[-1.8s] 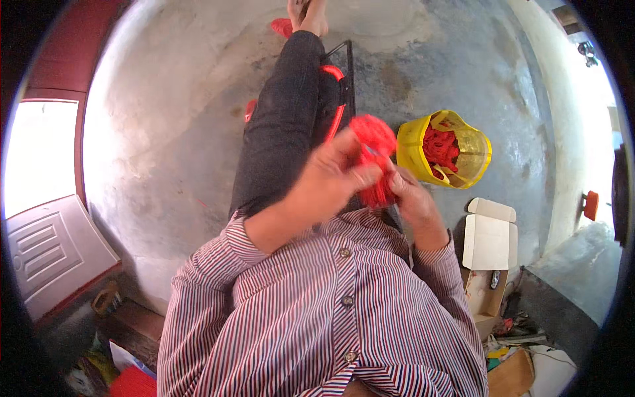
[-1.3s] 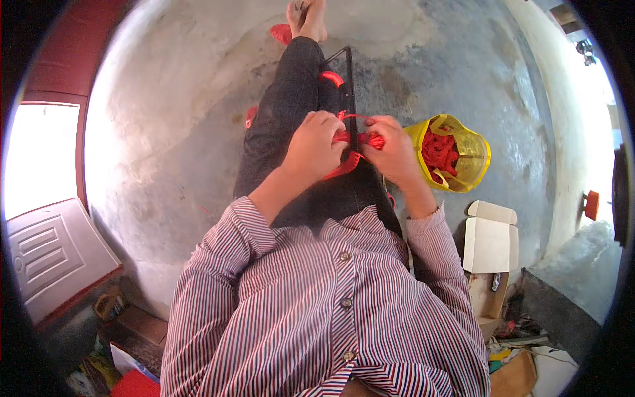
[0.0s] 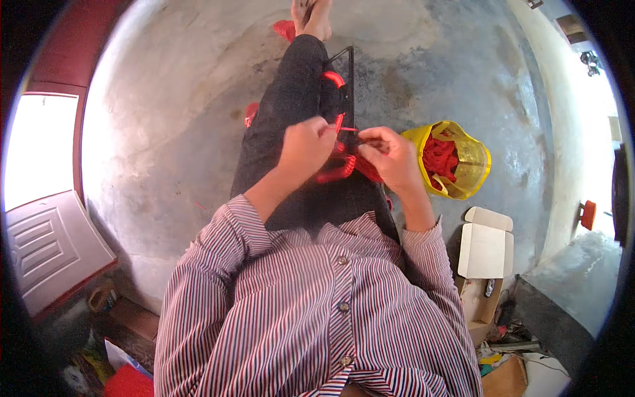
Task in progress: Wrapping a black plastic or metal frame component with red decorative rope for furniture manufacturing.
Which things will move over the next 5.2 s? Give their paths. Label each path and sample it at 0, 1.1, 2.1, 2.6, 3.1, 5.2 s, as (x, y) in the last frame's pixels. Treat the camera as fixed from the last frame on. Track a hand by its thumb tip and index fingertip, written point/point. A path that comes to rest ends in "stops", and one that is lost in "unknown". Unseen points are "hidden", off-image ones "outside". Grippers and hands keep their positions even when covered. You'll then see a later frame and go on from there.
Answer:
bundle of red rope: (363, 164) (407, 203) (320, 143) (502, 206) (391, 203) (429, 209)
black frame partly wrapped in red rope: (346, 112) (346, 112) (346, 112) (355, 119) stops
left hand: (335, 129)/(329, 135) (387, 201)/(390, 174) (336, 152)/(343, 138) (350, 162)/(348, 132) (349, 168)/(349, 136) (364, 191)/(364, 167)
right hand: (358, 157)/(359, 142) (426, 190)/(414, 178) (355, 159)/(356, 146) (533, 194)/(522, 171) (377, 191)/(380, 184) (449, 210)/(435, 207)

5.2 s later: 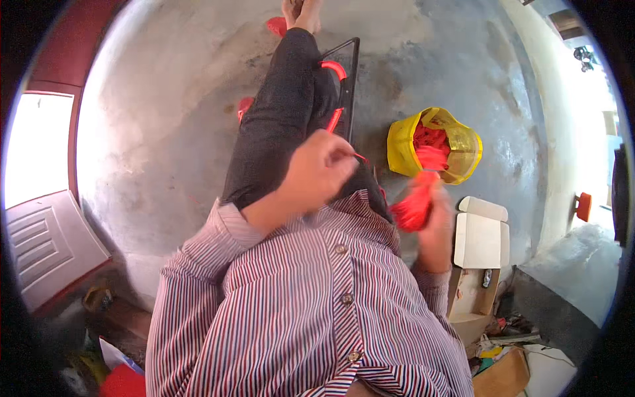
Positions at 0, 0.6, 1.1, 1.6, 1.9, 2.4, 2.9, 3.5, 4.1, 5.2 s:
bundle of red rope: (422, 189) (320, 140) (516, 289) (540, 336) (395, 171) (357, 131) (532, 247) (412, 165) (314, 137) (508, 282)
left hand: (356, 169)/(355, 146) (328, 141)/(341, 122) (344, 145)/(340, 121) (365, 159)/(376, 139) (331, 126)/(331, 126) (332, 114)/(336, 125) (337, 131)/(338, 135) (343, 137)/(331, 88) (307, 131)/(311, 127) (358, 141)/(363, 116)
right hand: (442, 188)/(427, 186) (356, 149)/(356, 131) (545, 268)/(519, 267) (538, 254)/(561, 231) (404, 179)/(402, 168) (372, 146)/(379, 118) (532, 229)/(530, 207) (426, 151)/(416, 149) (365, 139)/(364, 126) (545, 245)/(535, 222)

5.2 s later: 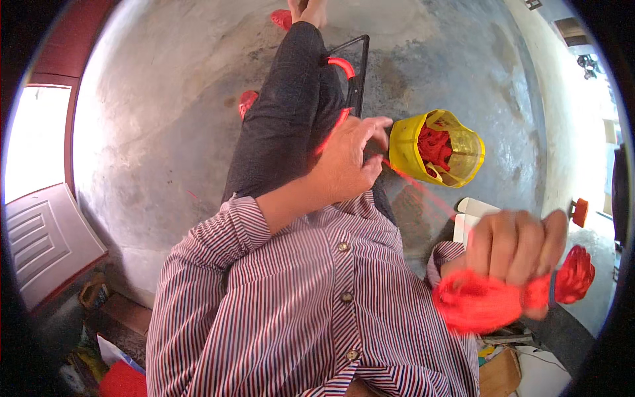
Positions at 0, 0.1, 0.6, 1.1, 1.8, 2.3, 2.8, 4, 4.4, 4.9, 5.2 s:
bundle of red rope: (511, 296) (483, 211) (352, 149) (504, 201) (354, 130) (362, 133) (435, 245) (376, 130) (544, 221) (391, 151) (431, 170)
left hand: (366, 143)/(372, 118) (362, 132)/(363, 120) (328, 111)/(330, 117) (347, 130)/(347, 137) (360, 123)/(368, 106) (336, 136)/(342, 119) (349, 136)/(348, 117) (338, 104)/(335, 108) (313, 55)/(304, 35) (338, 131)/(343, 119) (347, 132)/(348, 121)
right hand: (547, 265)/(539, 242) (487, 213)/(498, 183) (361, 145)/(362, 133) (509, 184)/(498, 167) (399, 156)/(380, 154) (369, 141)/(371, 128) (474, 256)/(446, 215) (397, 136)/(400, 117) (564, 209)/(557, 197) (379, 149)/(377, 147) (417, 175)/(420, 171)

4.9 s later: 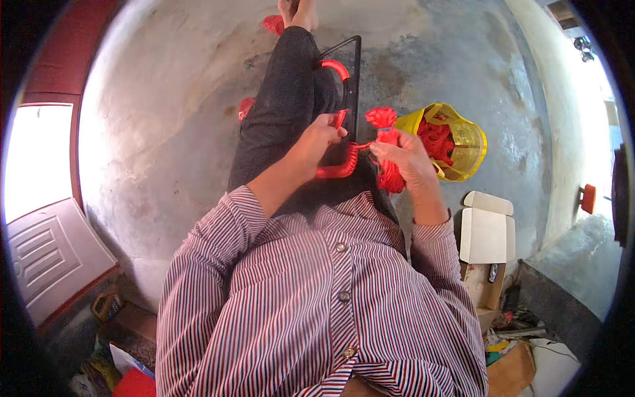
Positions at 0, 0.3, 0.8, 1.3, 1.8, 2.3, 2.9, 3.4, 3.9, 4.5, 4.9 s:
bundle of red rope: (387, 149) (429, 166) (383, 179) (322, 147) (482, 251) (535, 350) (351, 149) (528, 181) (431, 173) (340, 136) (414, 140)
left hand: (334, 133)/(339, 120) (343, 133)/(344, 122) (377, 176)/(379, 145) (323, 144)/(338, 129) (346, 137)/(345, 118) (356, 141)/(359, 114) (326, 116)/(318, 120) (341, 118)/(337, 109) (368, 165)/(369, 137) (330, 142)/(338, 128) (344, 138)/(346, 119)
right hand: (375, 148)/(373, 146) (415, 171)/(417, 168) (411, 156)/(387, 157) (355, 146)/(355, 130) (534, 204)/(511, 194) (598, 282)/(583, 298) (355, 145)/(352, 126) (548, 165)/(533, 163) (448, 171)/(439, 163) (352, 144)/(351, 128) (458, 134)/(447, 116)

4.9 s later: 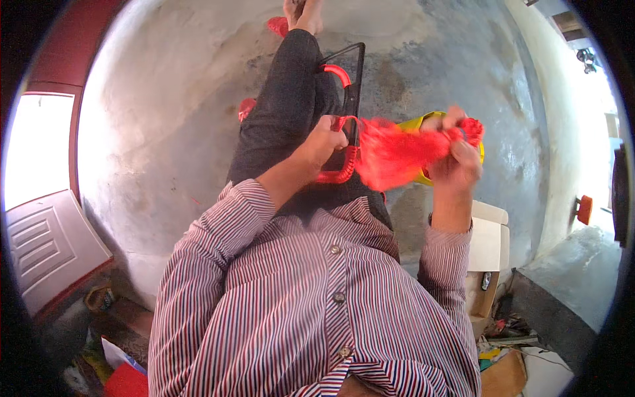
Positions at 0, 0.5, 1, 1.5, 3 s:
bundle of red rope: (412, 149) (514, 296) (350, 146) (350, 145) (362, 176)
left hand: (343, 143)/(345, 124) (347, 137)/(351, 116) (321, 131)/(326, 125) (342, 110)/(339, 112) (343, 130)/(341, 132)
right hand: (455, 145)/(445, 127) (524, 271)/(519, 230) (355, 151)/(351, 142) (344, 144)/(347, 125) (354, 164)/(355, 162)

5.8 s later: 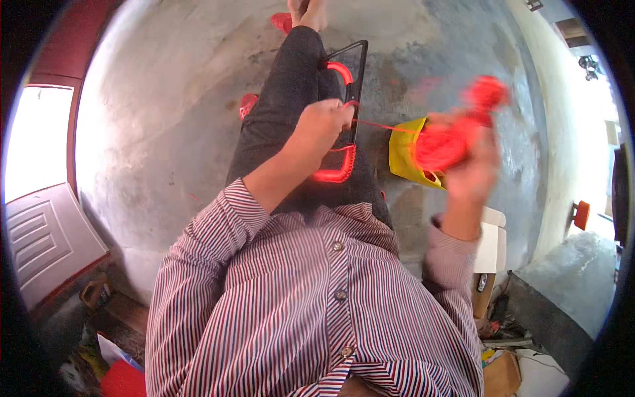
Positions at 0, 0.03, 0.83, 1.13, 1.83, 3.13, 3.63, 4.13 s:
bundle of red rope: (458, 127) (487, 141) (408, 190) (321, 114) (346, 149) (404, 172) (458, 205) (350, 140)
left hand: (350, 113)/(345, 124) (351, 115)/(347, 126) (381, 197)/(386, 167) (303, 93)/(313, 74) outside (342, 151)/(347, 132) (364, 164)/(372, 144) (327, 114)/(319, 118)
right hand: (469, 132)/(463, 115) (511, 135)/(498, 118) (428, 178)/(413, 169) (418, 130)/(395, 131) (375, 149)/(377, 146) (382, 166)/(385, 164) (452, 215)/(455, 187) (360, 151)/(367, 129)

